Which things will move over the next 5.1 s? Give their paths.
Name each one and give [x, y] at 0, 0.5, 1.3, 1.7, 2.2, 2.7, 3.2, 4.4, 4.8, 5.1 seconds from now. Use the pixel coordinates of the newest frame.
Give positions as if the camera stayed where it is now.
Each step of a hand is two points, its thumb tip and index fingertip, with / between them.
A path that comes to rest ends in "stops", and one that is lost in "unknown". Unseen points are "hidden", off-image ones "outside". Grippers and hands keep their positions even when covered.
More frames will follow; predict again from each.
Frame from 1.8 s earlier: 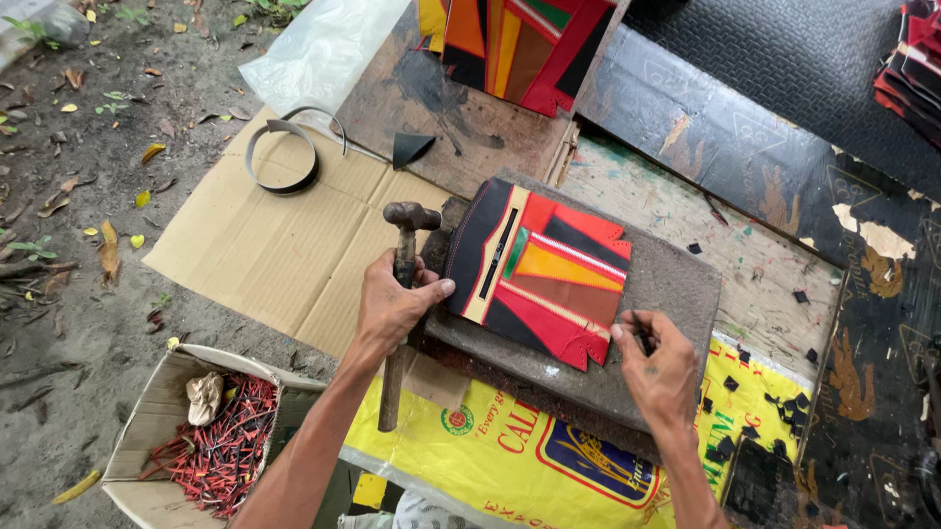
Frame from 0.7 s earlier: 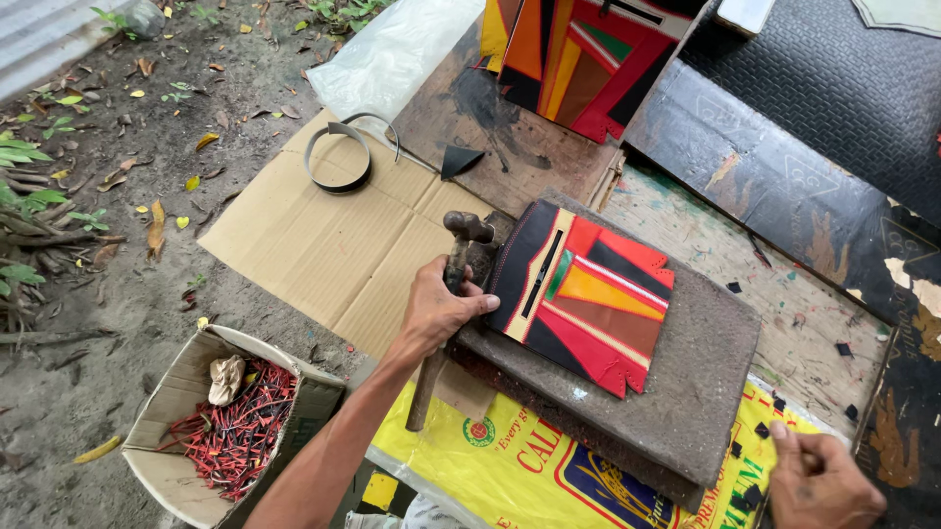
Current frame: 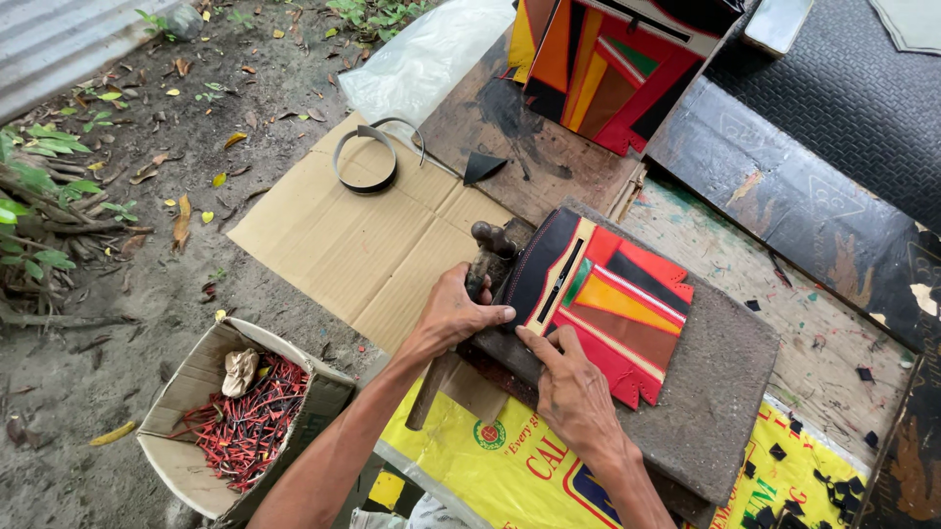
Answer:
ball-peen hammer with wooden handle: [465, 312] [473, 315] [476, 320] [478, 318] [485, 310] [418, 331] [413, 342] [487, 279] [475, 267] [470, 295]
slim dark metal punch: hidden [579, 368] [588, 337] [590, 336] [575, 295] [570, 294] [564, 299] [532, 304] [527, 304] [526, 299]
left hand: [508, 315]/[484, 290] [518, 317]/[492, 292] [520, 322]/[495, 297] [523, 321]/[498, 298] [531, 312]/[503, 290] [456, 310]/[433, 321] [448, 322]/[421, 335] [518, 295]/[492, 290] [502, 275]/[470, 274] [495, 306]/[462, 300]
right hand: [545, 371]/[522, 332] [588, 356]/[573, 335] [606, 338]/[584, 333] [607, 340]/[585, 339] [570, 301]/[564, 295] [561, 300]/[559, 293] [556, 300]/[558, 299] [521, 311]/[529, 310] [513, 307]/[516, 304] [512, 305]/[515, 298]

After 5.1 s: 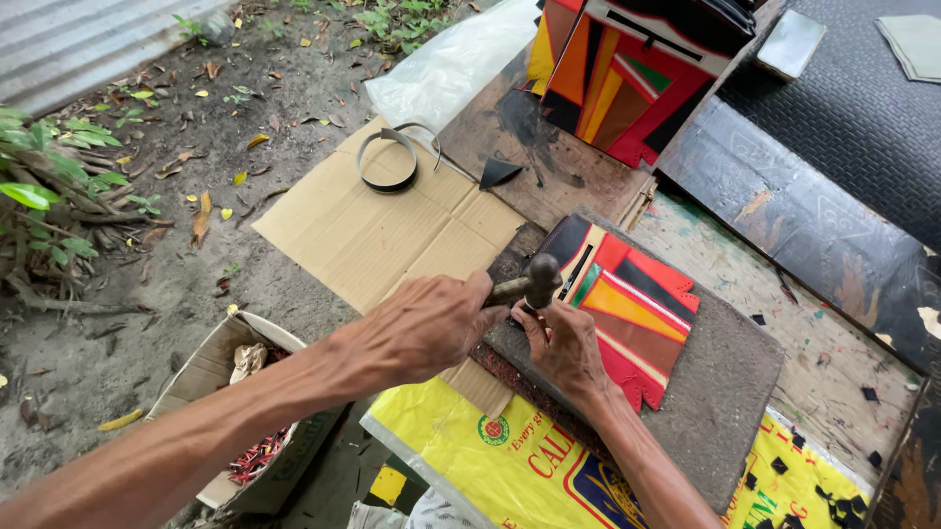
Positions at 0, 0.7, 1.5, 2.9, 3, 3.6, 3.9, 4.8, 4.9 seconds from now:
ball-peen hammer with wooden handle: [478, 301] [477, 289] [458, 319] [454, 320] [453, 317] [497, 311] [515, 282] [498, 253] [496, 303]
slim dark metal punch: [532, 310] [533, 305] [537, 307] [555, 314] [554, 314] [546, 320] [546, 316] [536, 316] [538, 313]
left hand: [502, 313]/[469, 306] [505, 298]/[481, 291] [488, 322]/[460, 316] [487, 324]/[458, 322] [488, 322]/[460, 322] [529, 323]/[492, 318] [537, 302]/[504, 287] [522, 276]/[507, 296] [533, 311]/[501, 296]
right hand: [518, 315]/[521, 308] [520, 307]/[524, 306] [529, 311]/[534, 307] [551, 317]/[547, 319] [548, 316]/[548, 318] [536, 319]/[550, 321] [539, 320]/[539, 310] [527, 317]/[532, 313] [531, 317]/[529, 308]

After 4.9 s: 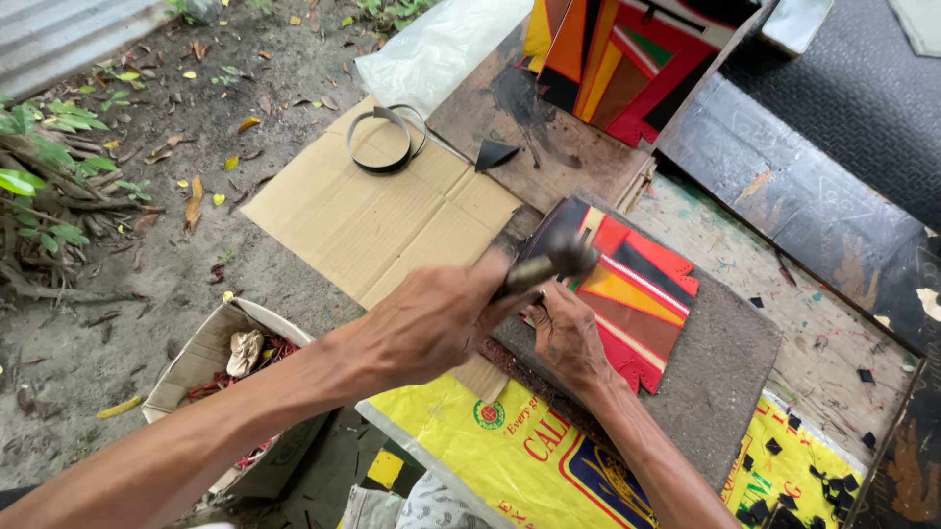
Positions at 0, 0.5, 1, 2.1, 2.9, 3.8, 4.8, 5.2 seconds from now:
ball-peen hammer with wooden handle: [493, 289] [447, 304] [451, 310] [465, 290] [536, 218] [455, 304] [517, 274] [539, 243]
slim dark metal punch: [535, 300] [533, 285] [563, 291] [552, 298] hidden [563, 295] [550, 299] [547, 300]
left hand: [530, 297]/[498, 282] [478, 306]/[451, 302] [485, 312]/[454, 314] [497, 297]/[464, 295] [545, 240]/[528, 235] [490, 311]/[461, 306] [536, 293]/[504, 282] [543, 277]/[515, 265]
right hand: [528, 304]/[526, 294] [528, 284]/[524, 278] [558, 291]/[558, 293] [543, 301]/[546, 295] [540, 297]/[540, 291] [557, 296]/[555, 297] [545, 303]/[544, 296] [544, 301]/[555, 304]

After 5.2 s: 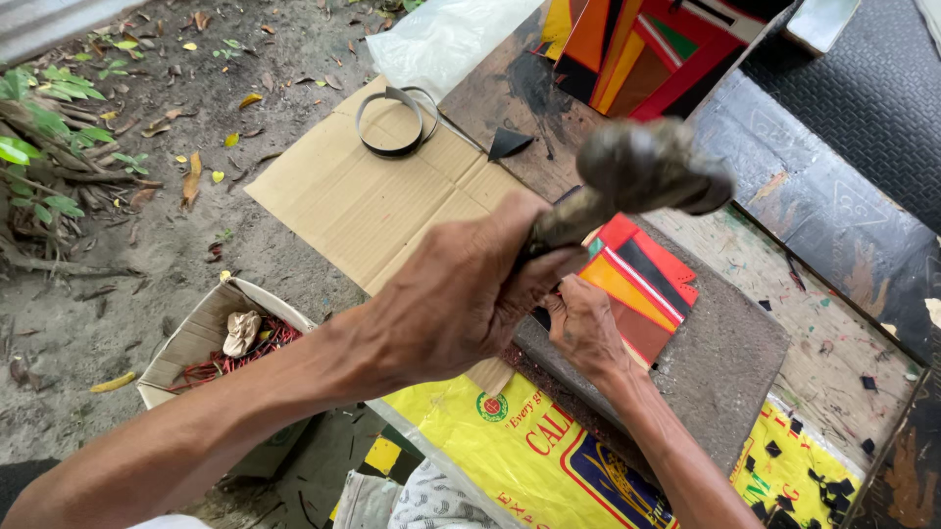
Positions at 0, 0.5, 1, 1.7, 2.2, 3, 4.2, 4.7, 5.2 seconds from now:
ball-peen hammer with wooden handle: [544, 235] [559, 212] [532, 230] [454, 295] [439, 290] [457, 278] [483, 284] [456, 293] [458, 292]
slim dark metal punch: [546, 292] [543, 292] [553, 286] [567, 277] [564, 288] [562, 291] [545, 291] [559, 284] [567, 291]
left hand: [546, 269]/[518, 257] [556, 250]/[525, 240] [560, 251]/[548, 234] [482, 306]/[455, 295] [476, 299]/[452, 289] [487, 288]/[451, 282] [504, 295]/[474, 287] [490, 302]/[460, 297] [491, 300]/[460, 295]
right hand: [542, 293]/[554, 296] [534, 293]/[541, 295] [530, 296]/[539, 295] [558, 272]/[558, 279] [557, 288]/[554, 291] [553, 293]/[553, 292] [537, 294]/[542, 284] [548, 282]/[559, 289] [562, 294]/[562, 290]

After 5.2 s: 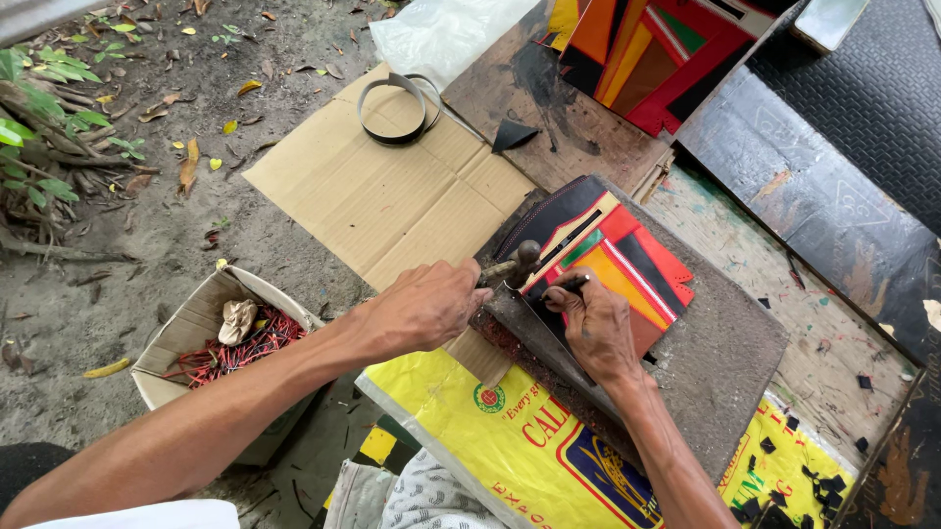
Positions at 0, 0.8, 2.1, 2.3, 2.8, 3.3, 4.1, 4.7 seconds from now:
ball-peen hammer with wooden handle: [456, 285] [544, 241] [458, 288] [455, 288] [511, 249] [582, 177] [529, 244] [441, 260]
left hand: [488, 294]/[458, 289] [569, 260]/[537, 259] [486, 300]/[458, 294] [485, 301]/[456, 294] [532, 271]/[497, 269] [567, 235]/[542, 225] [543, 279]/[529, 259] [486, 256]/[454, 251]
right hand: [560, 289]/[560, 285] [544, 288]/[547, 287] [561, 294]/[562, 295] [558, 294]/[561, 290] [548, 297]/[552, 293] stops

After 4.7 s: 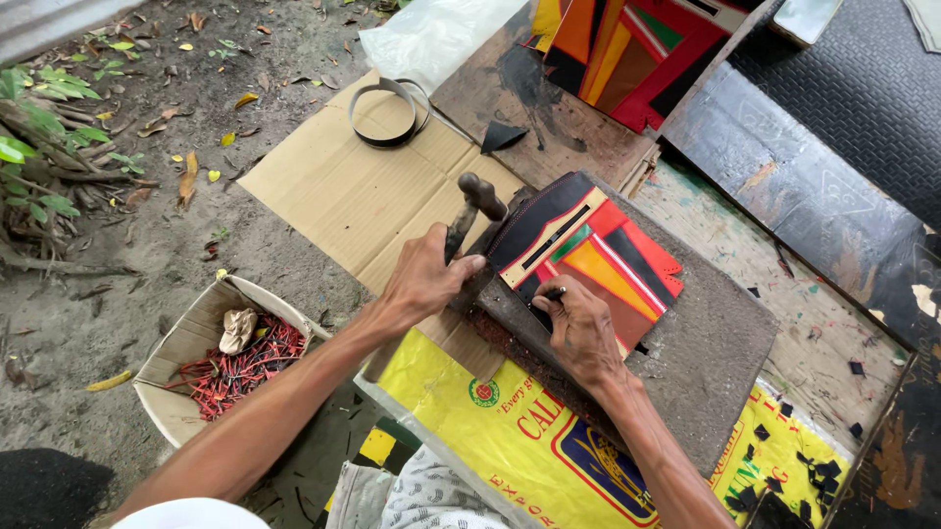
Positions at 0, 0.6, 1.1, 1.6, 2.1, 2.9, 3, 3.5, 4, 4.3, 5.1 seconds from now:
ball-peen hammer with wooden handle: [440, 264] [443, 276] [455, 266] [442, 242] [466, 271] [534, 245] [511, 273] [482, 290] [480, 260] [452, 283] [445, 303]
multicolored patchwork leather panel: [588, 264] [565, 265] stops
slim dark metal punch: [550, 295] [530, 292] [570, 294] [559, 297] [558, 294] [544, 293] [543, 293] [535, 292] [535, 296] [529, 295] [605, 305]
left hand: [484, 260]/[452, 255] [490, 264]/[459, 256] [499, 256]/[470, 243] [489, 220]/[455, 234] [499, 279]/[464, 285] [532, 283]/[499, 267] [530, 284]/[500, 272] [501, 296]/[476, 286] [497, 280]/[473, 272] [469, 300]/[440, 291] [468, 312]/[439, 301]
right hand: [543, 297]/[546, 294] [522, 302]/[526, 296] [560, 294]/[559, 296] [551, 299]/[550, 297] [547, 297]/[547, 294] [538, 300]/[538, 293] [532, 299]/[530, 292] [527, 299]/[533, 294] [523, 304]/[532, 298] [523, 302]/[527, 290] [598, 305]/[594, 304]

